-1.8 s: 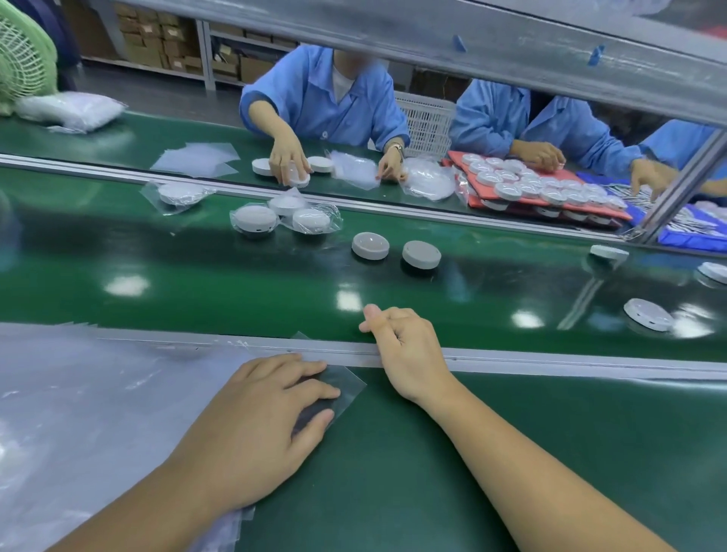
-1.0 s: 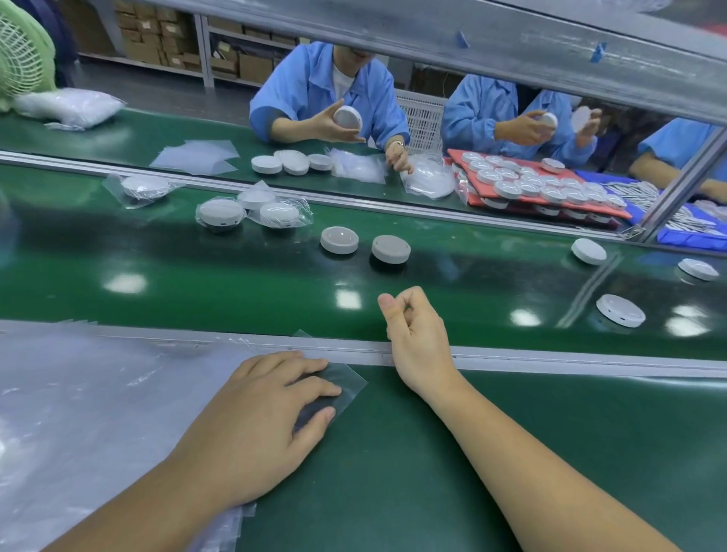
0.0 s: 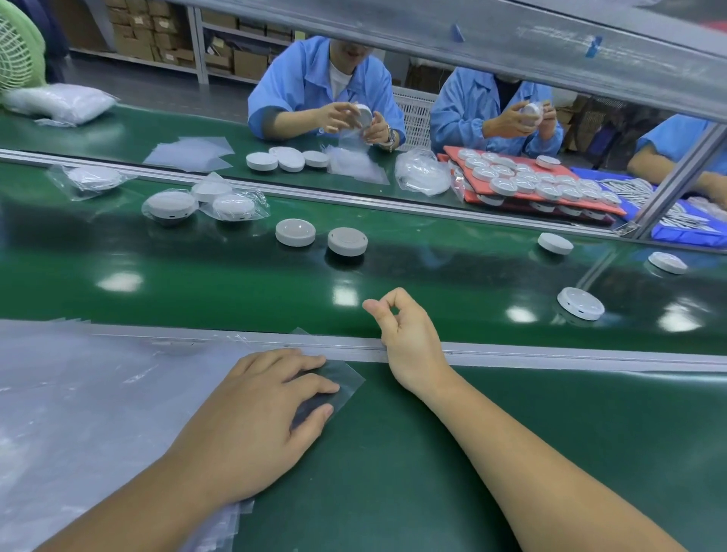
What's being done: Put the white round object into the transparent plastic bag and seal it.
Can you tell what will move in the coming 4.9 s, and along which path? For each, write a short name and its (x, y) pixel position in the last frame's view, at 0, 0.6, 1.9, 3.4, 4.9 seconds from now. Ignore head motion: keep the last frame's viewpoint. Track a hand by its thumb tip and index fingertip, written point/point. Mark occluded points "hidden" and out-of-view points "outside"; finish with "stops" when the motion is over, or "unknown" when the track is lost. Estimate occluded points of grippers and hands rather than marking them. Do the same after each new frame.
white round disc: (580, 304) (580, 304) (446, 290) (358, 405) (315, 458)
transparent plastic bag: (324, 385) (324, 385) (327, 404) (324, 414) (317, 462)
left hand: (327, 407)/(336, 389) (328, 405)/(338, 384) (323, 387)/(327, 391) (366, 450)/(365, 390) (354, 396)/(345, 381)
right hand: (368, 299)/(385, 322) (372, 296)/(389, 323) (452, 295)/(443, 272) (389, 396)/(380, 391) (338, 429)/(342, 392)

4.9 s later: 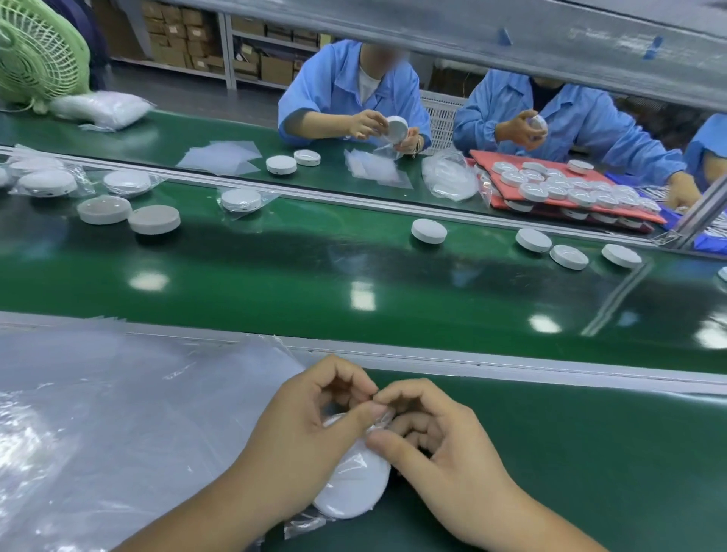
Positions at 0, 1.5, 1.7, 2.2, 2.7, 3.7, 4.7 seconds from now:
white round disc: (352, 478) (355, 467) hidden hidden (405, 237) (182, 241) (182, 241)
transparent plastic bag: (346, 476) (354, 469) hidden hidden (398, 226) (185, 243) (185, 243)
transparent plastic bag: hidden hidden hidden hidden (336, 420) (352, 422) (352, 422)
left hand: (383, 408)/(374, 392) (387, 411)/(381, 419) (400, 425)/(388, 436) (386, 401)/(365, 424) (360, 426)/(364, 397) (368, 434)/(370, 415) (367, 429)/(372, 402)
right hand: (367, 442)/(371, 403) (400, 408)/(419, 434) (405, 405)/(432, 442) (430, 385)/(455, 414) (396, 231)/(385, 234) (374, 366)/(373, 359) (390, 354)/(387, 361)

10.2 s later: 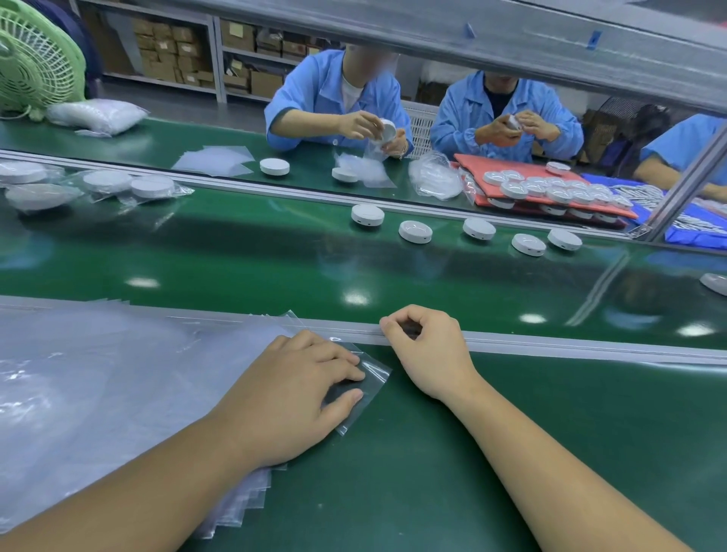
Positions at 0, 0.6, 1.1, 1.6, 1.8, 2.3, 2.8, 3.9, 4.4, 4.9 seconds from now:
transparent plastic bag: (348, 387) (348, 387) (348, 387) (348, 387) (348, 387) (348, 387) (348, 391) (338, 383) (345, 386) (367, 397)
left hand: (362, 389)/(368, 371) (361, 387)/(367, 371) (361, 388)/(366, 375) (358, 391)/(360, 382) (359, 393)/(358, 385) (361, 392)/(360, 383) (358, 398)/(335, 399) (349, 389)/(335, 350) (359, 395)/(345, 370) (376, 412)/(384, 398)

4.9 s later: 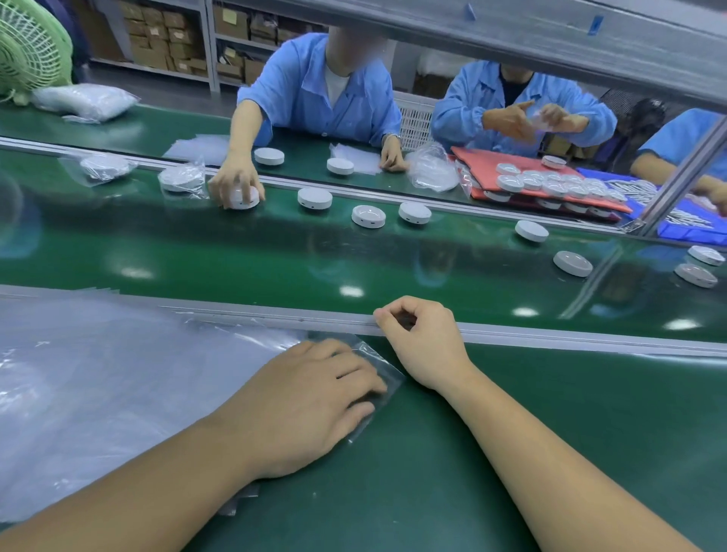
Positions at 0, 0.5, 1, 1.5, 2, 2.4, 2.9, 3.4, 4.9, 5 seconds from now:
right hand: (378, 311)/(378, 325) (394, 293)/(396, 288) (418, 274)/(410, 295) (411, 279)/(406, 302) (401, 287)/(402, 309) (398, 285)/(400, 312) (412, 279)/(399, 306) (401, 283)/(415, 317) (396, 288)/(408, 318) (396, 288)/(408, 318)

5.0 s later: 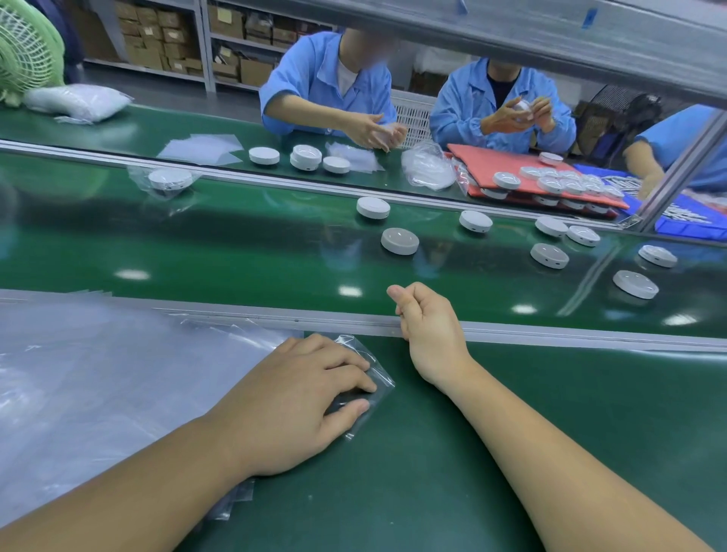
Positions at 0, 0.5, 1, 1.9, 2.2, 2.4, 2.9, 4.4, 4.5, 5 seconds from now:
right hand: (392, 287)/(404, 317) (391, 287)/(404, 317) (391, 288)/(405, 319) (406, 276)/(397, 305) (404, 277)/(397, 307) (406, 277)/(394, 301) (404, 278)/(395, 302) (399, 281)/(404, 313) stops

